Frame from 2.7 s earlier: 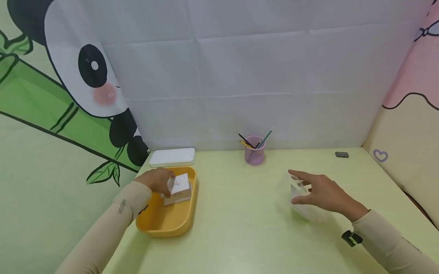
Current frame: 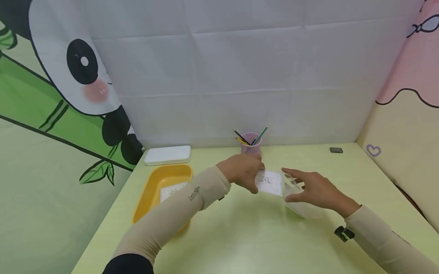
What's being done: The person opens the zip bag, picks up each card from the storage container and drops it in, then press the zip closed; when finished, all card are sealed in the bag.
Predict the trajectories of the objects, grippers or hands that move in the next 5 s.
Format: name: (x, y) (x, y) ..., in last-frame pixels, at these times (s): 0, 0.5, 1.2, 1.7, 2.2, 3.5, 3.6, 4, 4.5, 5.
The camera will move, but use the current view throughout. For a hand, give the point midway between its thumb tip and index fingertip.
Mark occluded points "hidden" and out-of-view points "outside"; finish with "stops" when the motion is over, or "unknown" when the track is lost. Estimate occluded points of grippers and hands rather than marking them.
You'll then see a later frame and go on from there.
clear zip bag: (298, 199) (297, 199) (297, 199) (296, 200) (296, 200) (286, 196) (286, 196) (286, 194) (290, 192) (293, 193)
white card with drawing: (269, 182) (271, 184) (275, 187) (276, 189) (280, 190) (283, 198) (283, 198) hidden hidden hidden
left hand: (251, 182) (253, 185) (257, 187) (259, 188) (263, 191) (259, 190) (258, 189) (222, 177) (174, 189) (171, 195)
right hand: (277, 183) (275, 183) (276, 183) (274, 184) (274, 184) (265, 182) (264, 181) (266, 179) (271, 176) (274, 177)

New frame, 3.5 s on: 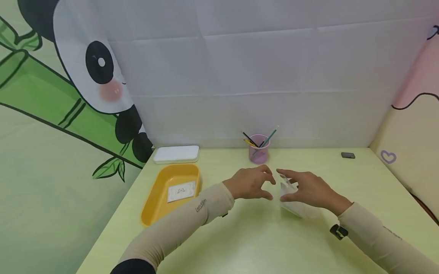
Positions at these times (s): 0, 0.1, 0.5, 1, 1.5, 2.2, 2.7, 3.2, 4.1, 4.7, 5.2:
white card with drawing: (181, 191) (181, 191) (181, 191) (181, 191) (184, 191) (185, 191) (185, 193) (183, 192) (189, 175) (223, 170) (244, 169)
left hand: (266, 191) (265, 191) (229, 177) (181, 188) (178, 193) (175, 197) (174, 196) (171, 195) (177, 176) (209, 170) (228, 169)
right hand: (272, 184) (271, 183) (273, 181) (278, 178) (282, 179) (283, 179) (283, 180) stops

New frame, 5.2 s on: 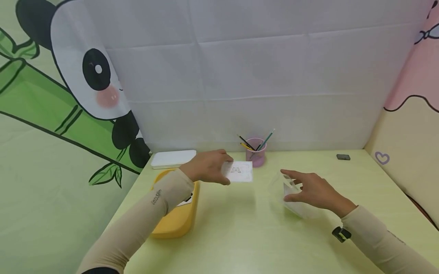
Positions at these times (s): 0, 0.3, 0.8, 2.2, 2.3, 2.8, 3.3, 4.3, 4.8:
white card with drawing: (239, 171) (248, 174) (264, 180) (273, 188) (273, 188) (279, 190) (284, 194) hidden hidden
left hand: (224, 172) (234, 174) (248, 181) (255, 188) (256, 188) (264, 195) (266, 196) (198, 178) (179, 190)

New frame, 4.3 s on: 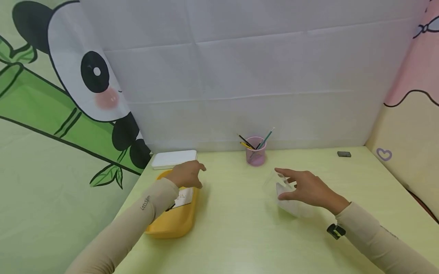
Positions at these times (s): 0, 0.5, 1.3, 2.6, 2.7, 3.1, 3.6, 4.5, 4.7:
left hand: (198, 178) (179, 190) (174, 199) (172, 195) (172, 196) (174, 200) (171, 199) stops

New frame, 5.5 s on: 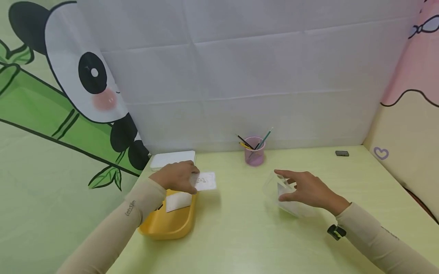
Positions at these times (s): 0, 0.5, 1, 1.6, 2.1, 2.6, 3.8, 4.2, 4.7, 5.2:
white card with drawing: (203, 181) (229, 180) (253, 184) (264, 187) (268, 191) (270, 193) (280, 197) hidden hidden hidden
left hand: (192, 182) (215, 182) (237, 185) (247, 188) (252, 195) (253, 193) (262, 201) (220, 192) (169, 197) (170, 204)

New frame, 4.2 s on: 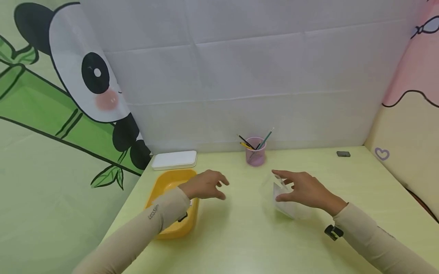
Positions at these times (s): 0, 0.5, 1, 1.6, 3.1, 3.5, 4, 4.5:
clear zip bag: (288, 201) (289, 200) (293, 200) (292, 201) (290, 200) (290, 200) (287, 207) (281, 219)
plain white card: (180, 199) (180, 199) (184, 197) (183, 199) (183, 193) (196, 179) (226, 188) (239, 209)
left hand: (221, 191) (170, 197) (171, 203) (171, 201) (167, 195) (179, 182) (215, 183) (234, 198)
right hand: (268, 184) (270, 185) (274, 184) (273, 185) (271, 185) (271, 184) (267, 190) (261, 200)

